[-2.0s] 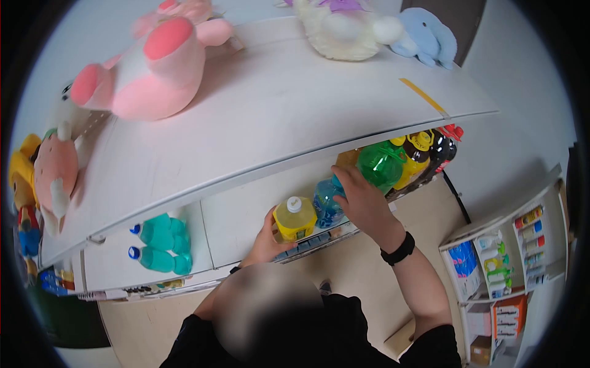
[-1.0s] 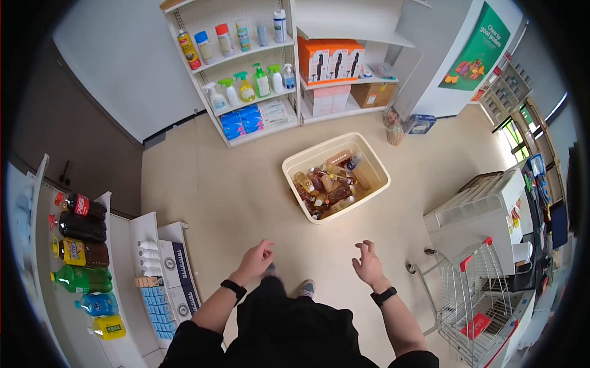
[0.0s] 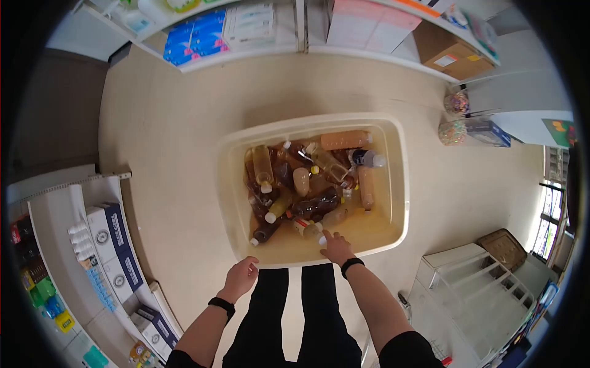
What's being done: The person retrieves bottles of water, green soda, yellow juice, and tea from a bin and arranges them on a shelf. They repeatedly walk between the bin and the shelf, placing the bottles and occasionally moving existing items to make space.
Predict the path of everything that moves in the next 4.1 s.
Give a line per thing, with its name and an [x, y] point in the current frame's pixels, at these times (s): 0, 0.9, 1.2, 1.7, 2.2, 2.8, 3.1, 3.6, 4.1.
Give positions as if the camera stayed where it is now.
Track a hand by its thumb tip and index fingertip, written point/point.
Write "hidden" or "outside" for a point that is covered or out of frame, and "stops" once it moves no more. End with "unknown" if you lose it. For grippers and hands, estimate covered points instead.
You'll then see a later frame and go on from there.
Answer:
clear water bottle with dark blue label: [367, 159] [366, 158] [362, 165] [308, 246] [250, 294] outside outside [93, 350] [69, 323]
pale drink bottle with red and white label: [306, 227] [290, 235] [304, 227] stops
left hand: [256, 272]/[256, 264] [288, 250]/[289, 230] [292, 258]/[295, 240] [297, 246]/[290, 223] [235, 308]/[225, 288] outside outside [93, 357]/[91, 356] [68, 327]/[68, 328]
right hand: [323, 251]/[326, 234] [379, 172]/[379, 150] [366, 178]/[368, 164] [316, 255]/[308, 239] [241, 327]/[229, 303] outside outside [84, 354]/[77, 349] [62, 329]/[59, 328]

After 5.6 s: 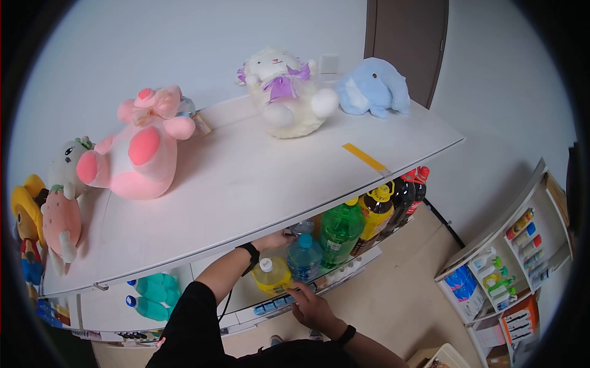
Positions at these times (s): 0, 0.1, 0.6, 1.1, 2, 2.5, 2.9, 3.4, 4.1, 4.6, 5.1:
pale drink bottle with red and white label: outside outside outside outside outside outside outside outside outside outside [213, 285]
pale clear drink bottle with white cap: outside outside outside outside outside outside outside outside outside outside [255, 231]
left hand: [295, 240]/[298, 217] [292, 240]/[295, 216] [270, 235]/[270, 229] outside outside outside outside outside outside outside [227, 297]/[205, 283]
right hand: [295, 307]/[290, 291] [297, 308]/[293, 292] [323, 326]/[325, 311] outside outside outside outside outside outside outside [254, 223]/[257, 205]

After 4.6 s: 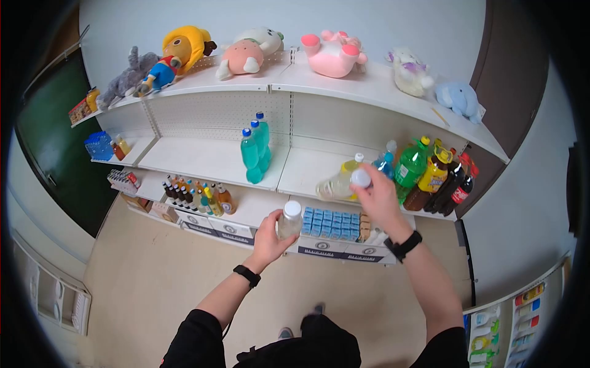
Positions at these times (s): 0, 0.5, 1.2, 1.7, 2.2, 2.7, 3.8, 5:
pale drink bottle with red and white label: [289, 222] [316, 155] [337, 155] [351, 155] [354, 154] [343, 146] [356, 150] [345, 155]
pale clear drink bottle with white cap: [341, 185] [362, 138] [369, 158] stops
left hand: [296, 236]/[281, 211] [325, 161]/[314, 147] [362, 151]/[357, 157] [358, 154]/[357, 149] [343, 155]/[341, 143] [345, 141]/[342, 132] [358, 153]/[357, 143] [344, 167]/[345, 152]
right hand: [353, 186]/[361, 168] [368, 127]/[372, 123] [378, 138]/[377, 132] [374, 136]/[374, 132] [399, 182]/[399, 175] [389, 194]/[389, 182] [379, 134]/[379, 129] [351, 136]/[355, 129]

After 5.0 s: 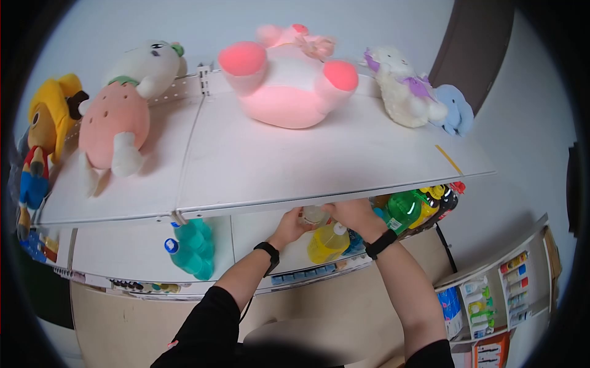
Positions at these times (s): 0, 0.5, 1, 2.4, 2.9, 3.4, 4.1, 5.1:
pale drink bottle with red and white label: [313, 215] [322, 213] [327, 213] stops
left hand: [313, 228]/[308, 205] [311, 233]/[313, 212] [285, 255]/[288, 252] outside outside outside stops
right hand: [327, 204]/[328, 190] [396, 257]/[396, 248] [408, 339]/[416, 331] outside outside outside outside outside

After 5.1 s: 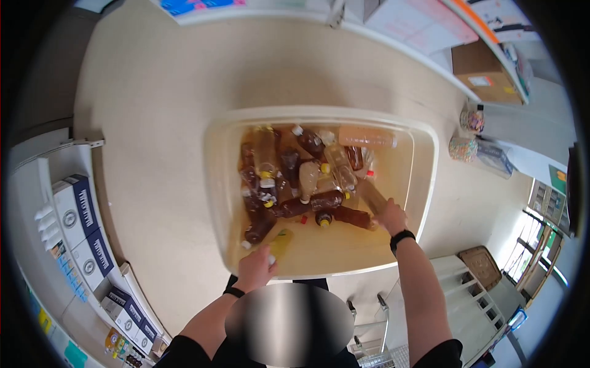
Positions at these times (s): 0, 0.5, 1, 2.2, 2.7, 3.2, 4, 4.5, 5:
small yellow juice bottle: [279, 246] [157, 355] hidden hidden hidden hidden hidden hidden hidden
milk tea bottle with white cap: [372, 197] [209, 329] outside hidden hidden hidden hidden hidden hidden
left hand: [275, 261]/[269, 247] outside unknown
right hand: [376, 220]/[390, 204] outside/[175, 346] unknown

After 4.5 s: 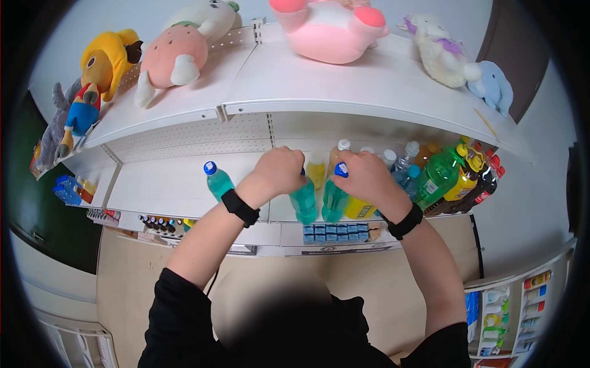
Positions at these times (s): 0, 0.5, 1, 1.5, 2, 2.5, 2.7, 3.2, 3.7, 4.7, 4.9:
teal soda bottle with blue cap: [220, 185] [220, 185] [220, 185] [224, 190] [264, 188] [286, 187] [286, 187] [290, 189] stops
teal soda bottle with blue cap: [303, 199] [314, 198] [315, 196] stops
left hand: [301, 180]/[295, 171] [321, 177]/[315, 170] [323, 178]/[316, 169] [215, 182]/[209, 149] [276, 196]/[256, 173] [300, 207]/[283, 180] [295, 212]/[284, 190] [299, 214]/[288, 197] [287, 234]/[275, 218] outside outside
right hand: [340, 176]/[347, 168] [346, 182]/[350, 168] [346, 179]/[350, 165] [331, 169]/[340, 149] [325, 184]/[321, 157] [351, 181]/[343, 163] [351, 181]/[346, 166] [350, 178]/[342, 161] [371, 177]/[373, 158] outside outside

